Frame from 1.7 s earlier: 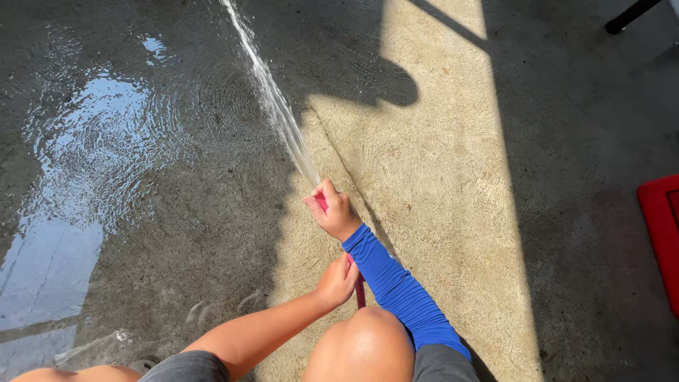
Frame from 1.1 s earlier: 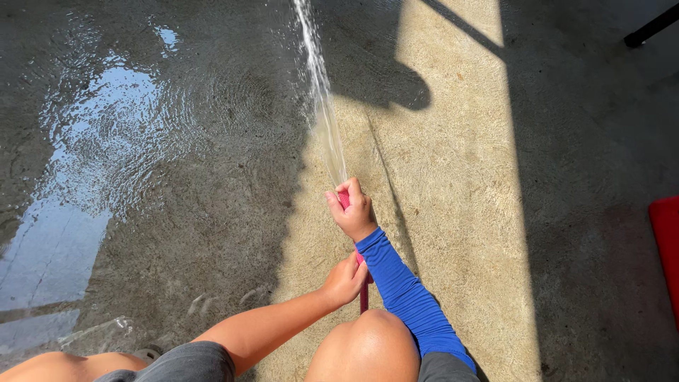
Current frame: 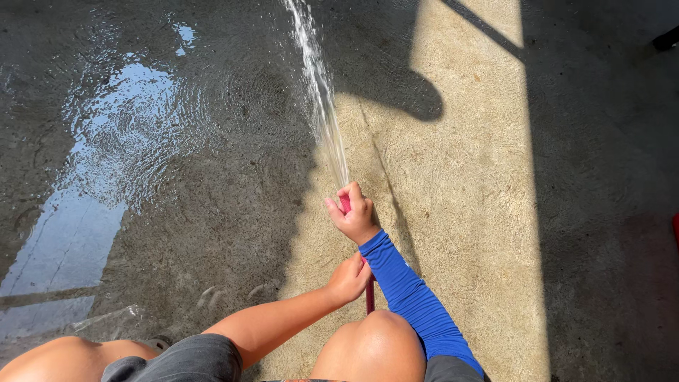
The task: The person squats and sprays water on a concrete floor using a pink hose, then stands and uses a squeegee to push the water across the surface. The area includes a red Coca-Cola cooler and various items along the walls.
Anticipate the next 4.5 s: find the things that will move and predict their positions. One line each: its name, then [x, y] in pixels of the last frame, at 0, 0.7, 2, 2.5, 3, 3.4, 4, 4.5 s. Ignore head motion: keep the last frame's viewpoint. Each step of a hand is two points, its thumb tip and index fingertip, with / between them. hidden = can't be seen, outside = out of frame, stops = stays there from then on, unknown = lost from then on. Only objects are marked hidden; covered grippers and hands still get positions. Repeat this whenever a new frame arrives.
left hand: [373, 259]/[370, 263] [347, 235]/[378, 249] [346, 229]/[381, 242] [348, 229]/[381, 238] [350, 229]/[381, 237] [350, 230]/[379, 236] [349, 230]/[380, 239] [353, 229]/[380, 233]
right hand: [328, 201]/[343, 194] [331, 195]/[346, 189] [337, 192]/[350, 191] [348, 185]/[360, 187] [356, 184]/[366, 188] [355, 185]/[366, 188] [343, 191]/[354, 192] [359, 181]/[369, 184]

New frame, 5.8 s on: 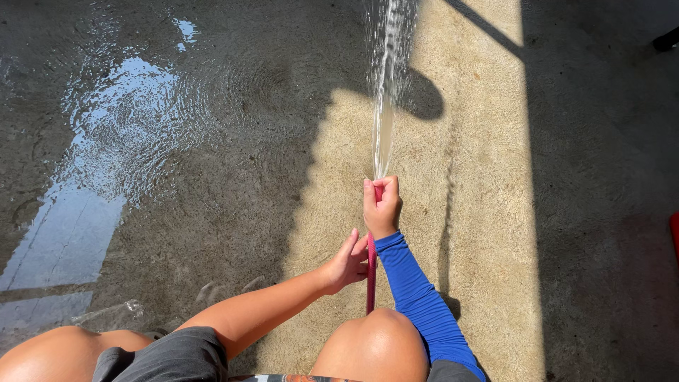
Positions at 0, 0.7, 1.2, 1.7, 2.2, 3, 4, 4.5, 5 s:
pink hose: [371, 250] [377, 249] [378, 249] [380, 247] [384, 245] [384, 253] [394, 253] [403, 253] [406, 255]
left hand: [353, 228]/[375, 231] [355, 230]/[377, 230] [357, 230]/[379, 230] [358, 230]/[381, 229] [359, 229]/[384, 228] [361, 233]/[387, 233] [373, 234]/[398, 235] [384, 235]/[407, 237] [391, 233]/[413, 238]
right hand: [367, 182]/[376, 188] [383, 181]/[391, 187] [386, 181]/[393, 187] [390, 180]/[397, 188] [399, 178]/[405, 187] [402, 187]/[408, 194] [420, 190]/[425, 199] [437, 188]/[441, 198] [449, 192]/[452, 203]

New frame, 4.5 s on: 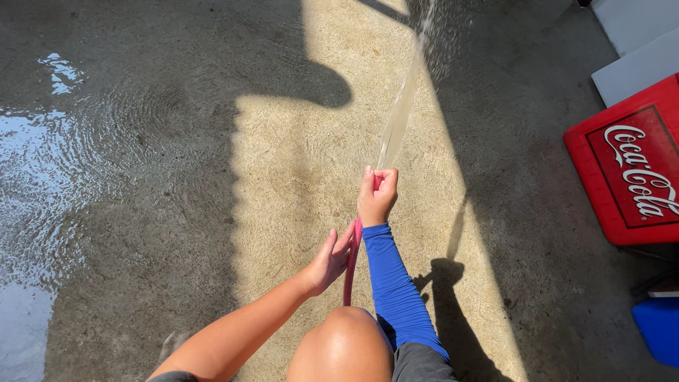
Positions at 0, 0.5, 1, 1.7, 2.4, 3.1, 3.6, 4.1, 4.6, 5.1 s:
left hand: [332, 229]/[356, 223] [338, 225]/[361, 222] stops
right hand: [369, 168]/[375, 177] [380, 170]/[386, 179] [392, 170]/[397, 179] [386, 168]/[391, 176] [376, 166]/[383, 174] [373, 163]/[380, 172] stops

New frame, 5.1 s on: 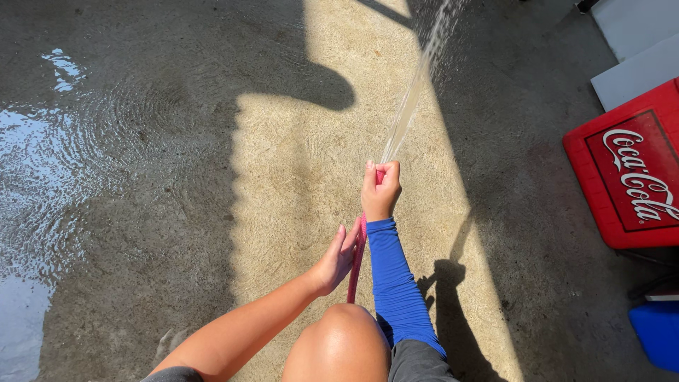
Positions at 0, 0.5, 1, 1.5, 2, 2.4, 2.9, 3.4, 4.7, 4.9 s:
left hand: [341, 225]/[362, 219] [340, 226]/[361, 219] [339, 228]/[358, 219] [336, 225]/[354, 218] [336, 226]/[355, 218] [337, 228]/[356, 219] [335, 228]/[352, 218] [334, 228]/[348, 218] stops
right hand: [371, 162]/[378, 171] [363, 166]/[372, 174] [355, 167]/[364, 174] [353, 161]/[362, 170] [355, 164]/[364, 172] [353, 168]/[362, 175] [345, 165]/[354, 171] [341, 168]/[351, 175] [335, 163]/[344, 169] [334, 164]/[345, 169]

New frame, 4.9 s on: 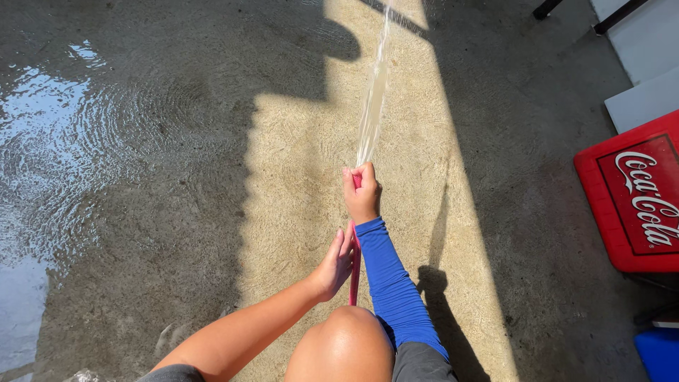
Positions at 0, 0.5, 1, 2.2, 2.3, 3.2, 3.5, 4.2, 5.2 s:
pink hose: [355, 243] [349, 251] [357, 245] [344, 249] [342, 253] [343, 252] [343, 255] [350, 243] [347, 248]
left hand: [338, 230]/[352, 221] [335, 236]/[340, 225] [343, 233]/[354, 224] [332, 235]/[345, 233] [328, 237]/[339, 232] [332, 238]/[335, 225] [333, 238]/[331, 225] [338, 231]/[349, 226] [336, 237]/[340, 225]
right hand: [345, 169]/[356, 175] [323, 175]/[334, 179] [349, 174]/[359, 179] [319, 177]/[332, 182] [312, 180]/[325, 184] [320, 176]/[333, 183] [314, 177]/[327, 182] [343, 170]/[353, 181] [332, 176]/[344, 185]

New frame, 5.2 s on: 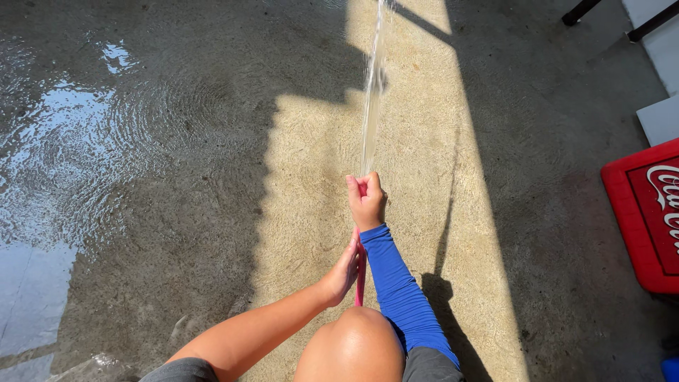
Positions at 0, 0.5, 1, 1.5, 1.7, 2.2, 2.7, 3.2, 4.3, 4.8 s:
pink hose: [362, 250] [368, 245] [378, 245] [381, 245] [386, 247] [398, 250] [400, 252] [398, 249] [378, 246] [378, 247]
left hand: [351, 239]/[356, 227] [356, 236]/[365, 227] [364, 236]/[376, 230] [365, 239]/[378, 234] [367, 242]/[385, 238] [376, 246]/[395, 247] [379, 248]/[397, 249] [376, 246]/[395, 246] [360, 242]/[376, 239] [360, 242]/[377, 239]
right hand: [350, 177]/[361, 187] [368, 174]/[376, 185] [393, 176]/[398, 188] [401, 179]/[405, 189] [413, 182]/[416, 193] [431, 191]/[434, 202] [435, 194]/[438, 206] [430, 189]/[433, 202] [394, 175]/[398, 189] [393, 177]/[399, 191]

